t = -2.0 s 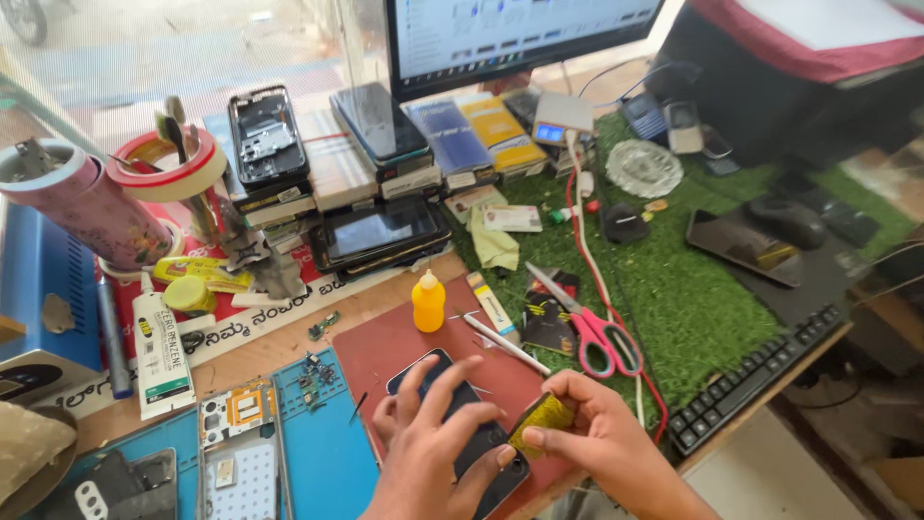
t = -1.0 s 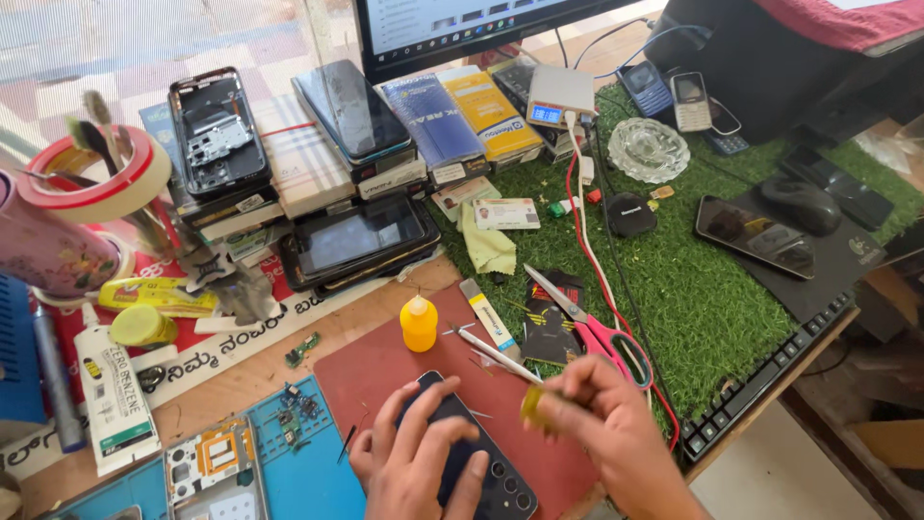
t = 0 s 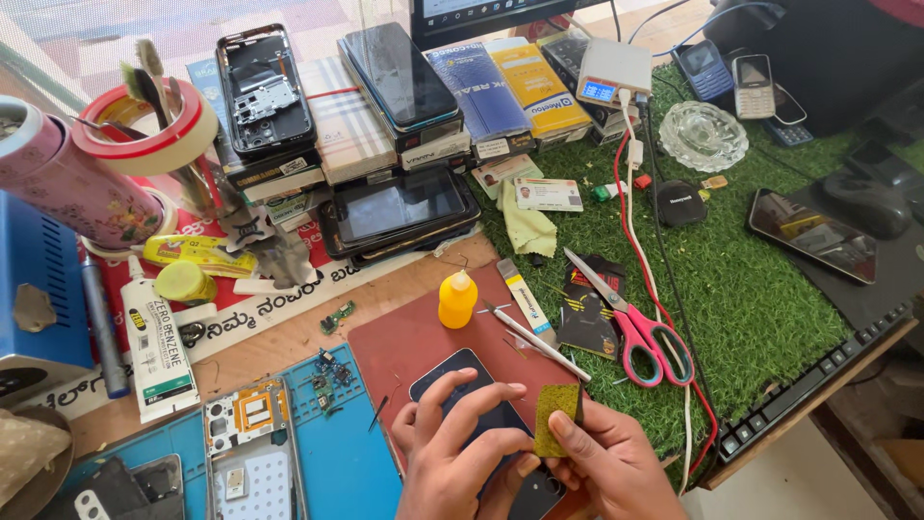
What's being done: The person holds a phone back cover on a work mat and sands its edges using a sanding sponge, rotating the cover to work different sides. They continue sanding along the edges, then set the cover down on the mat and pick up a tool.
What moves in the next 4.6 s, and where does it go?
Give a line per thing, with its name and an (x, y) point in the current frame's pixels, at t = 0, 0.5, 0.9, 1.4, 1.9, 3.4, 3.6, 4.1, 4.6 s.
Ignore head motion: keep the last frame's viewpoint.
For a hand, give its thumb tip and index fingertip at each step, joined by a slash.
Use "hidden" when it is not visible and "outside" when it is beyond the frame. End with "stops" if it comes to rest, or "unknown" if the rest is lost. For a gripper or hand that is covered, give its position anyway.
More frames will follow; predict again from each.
thin yellow-green sanding sponge: (557, 417) (560, 454) (557, 444) (563, 437) (564, 440) (549, 433) stops
left hand: (536, 461)/(522, 451) (513, 457)/(503, 449) (507, 464)/(505, 455) (506, 468)/(504, 455) (505, 473)/(505, 457) (528, 495)/(465, 381) (525, 497)/(467, 382) (524, 498)/(472, 381) (524, 492)/(473, 387)
right hand: (563, 424)/(543, 425) (542, 466)/(542, 452) (546, 461)/(540, 448) (551, 459)/(543, 448) (553, 462)/(543, 455) (540, 438)/(536, 419) (536, 440)/(532, 419) (538, 437)/(529, 413) (536, 434)/(531, 411)

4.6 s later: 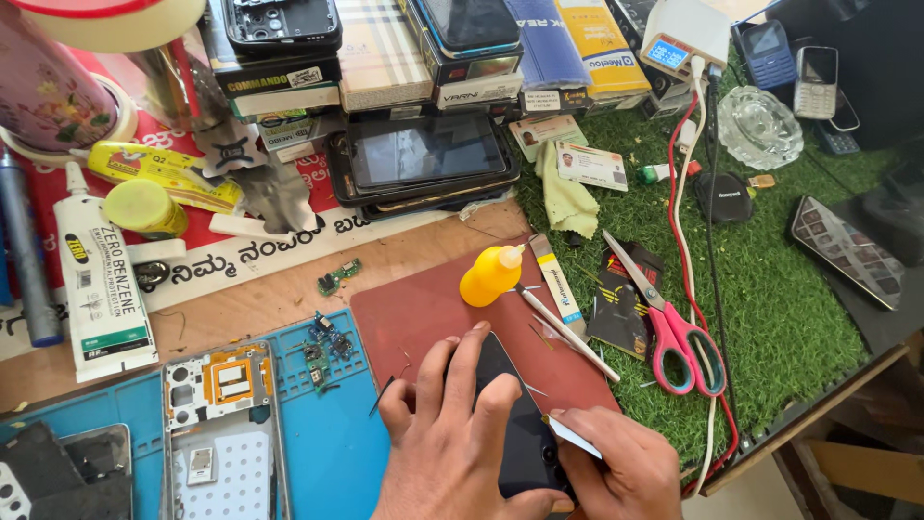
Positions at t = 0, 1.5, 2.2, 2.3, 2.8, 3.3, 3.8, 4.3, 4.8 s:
dark blue phone back cover: (514, 426) (510, 434) (510, 434) (510, 434) (522, 444) (507, 437) stops
thin yellow-green sanding sponge: (575, 438) (590, 443) (599, 468) (597, 474) (586, 396) (565, 383) (552, 406) (550, 402) (556, 385)
left hand: (552, 506)/(508, 384) (550, 477)/(542, 458) (567, 472)/(556, 456) (565, 466)/(551, 456) (541, 442)/(505, 383) (545, 473)/(473, 343) (535, 472)/(470, 341) (533, 468)/(472, 341) (541, 472)/(467, 340)
right hand: (564, 439)/(564, 414) outside/(576, 405) (573, 490)/(595, 436) (575, 492)/(592, 445) (574, 404)/(559, 392) (545, 390)/(538, 373) (537, 409)/(536, 382) (531, 403)/(532, 376) (532, 383)/(532, 373)

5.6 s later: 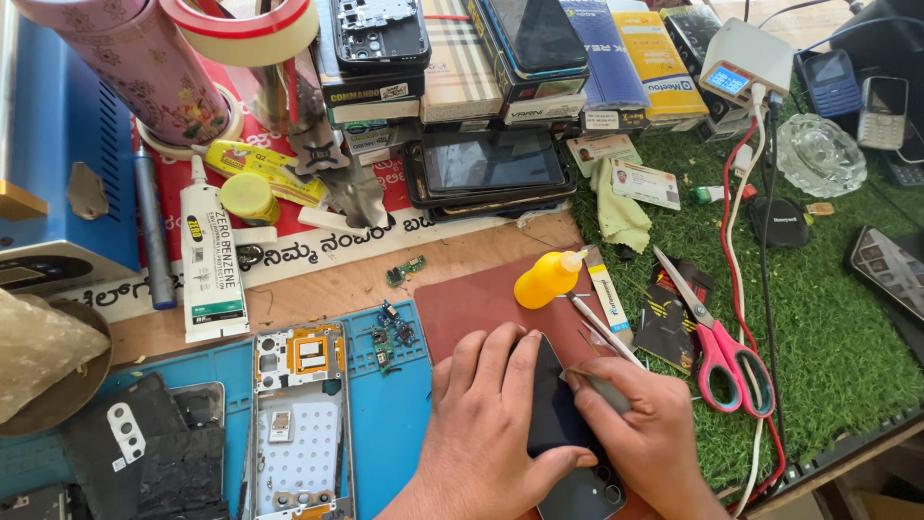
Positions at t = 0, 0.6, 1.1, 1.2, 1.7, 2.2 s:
thin yellow-green sanding sponge: (599, 390) (607, 387) (606, 390) (605, 390) (602, 391) (604, 369)
right hand: (581, 386)/(580, 370) (584, 384)/(585, 375) (583, 385)/(584, 374) (582, 387)/(583, 374) (582, 390)/(581, 374) (594, 367)/(594, 346)

